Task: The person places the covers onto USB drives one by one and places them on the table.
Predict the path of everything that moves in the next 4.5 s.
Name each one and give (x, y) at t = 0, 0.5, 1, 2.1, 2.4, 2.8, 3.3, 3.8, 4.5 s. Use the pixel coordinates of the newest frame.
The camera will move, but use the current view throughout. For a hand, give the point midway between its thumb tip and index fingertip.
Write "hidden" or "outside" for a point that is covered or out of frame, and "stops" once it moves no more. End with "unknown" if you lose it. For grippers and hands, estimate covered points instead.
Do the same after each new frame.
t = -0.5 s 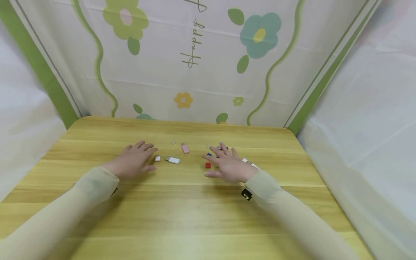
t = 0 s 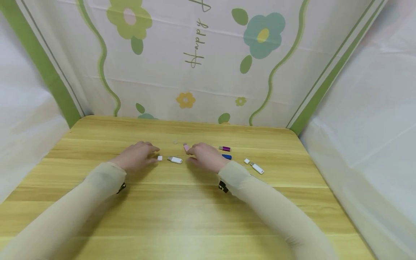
white USB drive: (176, 160) (176, 160) (173, 159) (195, 182) (202, 193) (206, 201) (207, 209) (206, 207) (202, 207)
white USB cap: (160, 158) (160, 158) (160, 159) (169, 179) (174, 193) (180, 205) (185, 212) (187, 210) (187, 210)
left hand: (157, 157) (160, 162) (160, 163) (165, 183) (171, 197) (178, 208) (183, 215) (184, 212) (186, 212)
right hand: (187, 159) (176, 159) (173, 163) (194, 187) (201, 197) (206, 206) (207, 213) (207, 211) (202, 212)

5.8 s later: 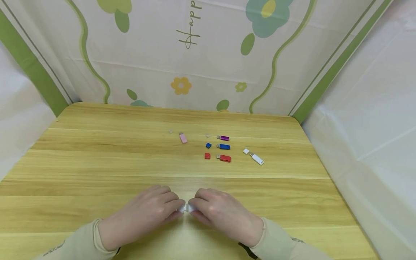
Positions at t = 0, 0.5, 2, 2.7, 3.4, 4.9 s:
white USB drive: (190, 208) (190, 209) (185, 197) (180, 196) (173, 181) (147, 141)
white USB cap: (183, 209) (184, 209) (179, 198) (176, 196) (169, 181) (144, 140)
left hand: (180, 211) (182, 211) (175, 200) (171, 198) (164, 186) (140, 143)
right hand: (191, 212) (190, 212) (185, 201) (182, 199) (173, 185) (147, 142)

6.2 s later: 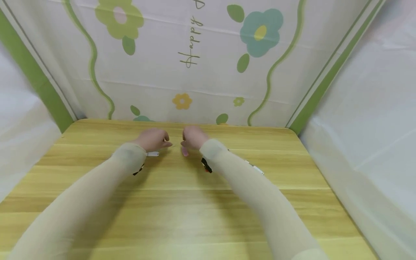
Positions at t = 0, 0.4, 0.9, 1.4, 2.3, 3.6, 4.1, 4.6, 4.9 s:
pink USB drive: (185, 151) (185, 151) (184, 151) (189, 153) (209, 179) (205, 207) stops
clear USB cap: (172, 144) (173, 143) (174, 146) (175, 149) (178, 175) (193, 207) stops
left hand: (168, 146) (172, 146) (172, 148) (170, 150) (174, 180) (186, 210) (188, 212) stops
right hand: (182, 145) (185, 152) (185, 152) (190, 154) (209, 183) (204, 211) stops

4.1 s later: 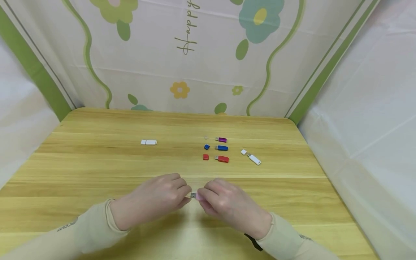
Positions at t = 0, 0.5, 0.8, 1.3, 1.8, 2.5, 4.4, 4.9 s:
pink USB drive: (200, 196) (198, 195) (198, 194) (198, 192) (197, 193) (193, 193) hidden (142, 152)
clear USB cap: (189, 196) (190, 194) (190, 193) (190, 191) (190, 193) (188, 193) (146, 159) (138, 152)
left hand: (183, 199) (183, 198) (186, 197) (189, 194) (189, 197) (185, 197) (148, 164) (138, 156)
right hand: (199, 199) (198, 198) (198, 196) (197, 195) (196, 196) (191, 195) unknown

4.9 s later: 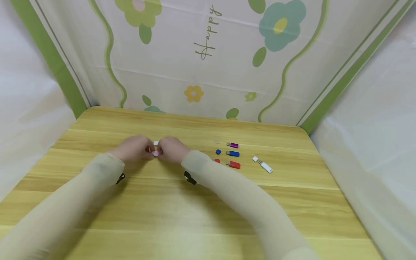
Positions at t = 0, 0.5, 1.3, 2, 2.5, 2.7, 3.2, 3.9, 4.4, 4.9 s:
red USB drive: (234, 165) (234, 165) (234, 165) (234, 165) (234, 165) (234, 165) (234, 165) (233, 164) (237, 166) (231, 178)
red USB cap: (217, 161) (217, 161) (217, 161) (217, 161) (217, 161) (217, 161) (217, 161) (218, 163) (214, 168) (209, 173)
left hand: (152, 156) (153, 154) (155, 155) (160, 155) (200, 158) (209, 159) (218, 164) (219, 167) (214, 171) (208, 179)
right hand: (156, 156) (156, 155) (158, 155) (186, 141) (222, 150) (228, 153) (233, 164) (234, 169) (238, 173) (231, 183)

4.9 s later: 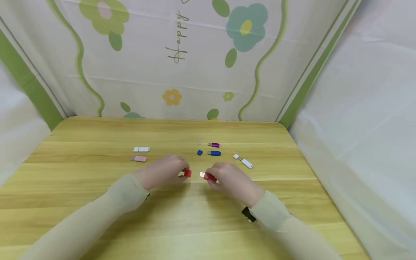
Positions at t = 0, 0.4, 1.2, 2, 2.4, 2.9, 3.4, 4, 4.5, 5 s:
red USB drive: (209, 176) (198, 185) (194, 187) (190, 185) (189, 185) (188, 185) (189, 186) (188, 184) (187, 182) (188, 179)
red USB cap: (188, 173) (186, 181) (182, 188) (181, 187) (180, 185) (181, 185) (181, 186) (180, 185) (178, 182) (177, 179)
left hand: (185, 179) (181, 184) (179, 190) (176, 191) (178, 188) (179, 188) (181, 190) (181, 187) (179, 185) (176, 184)
right hand: (207, 181) (197, 188) (193, 189) (187, 187) (185, 187) (185, 187) (186, 188) (185, 185) (183, 183) (184, 180)

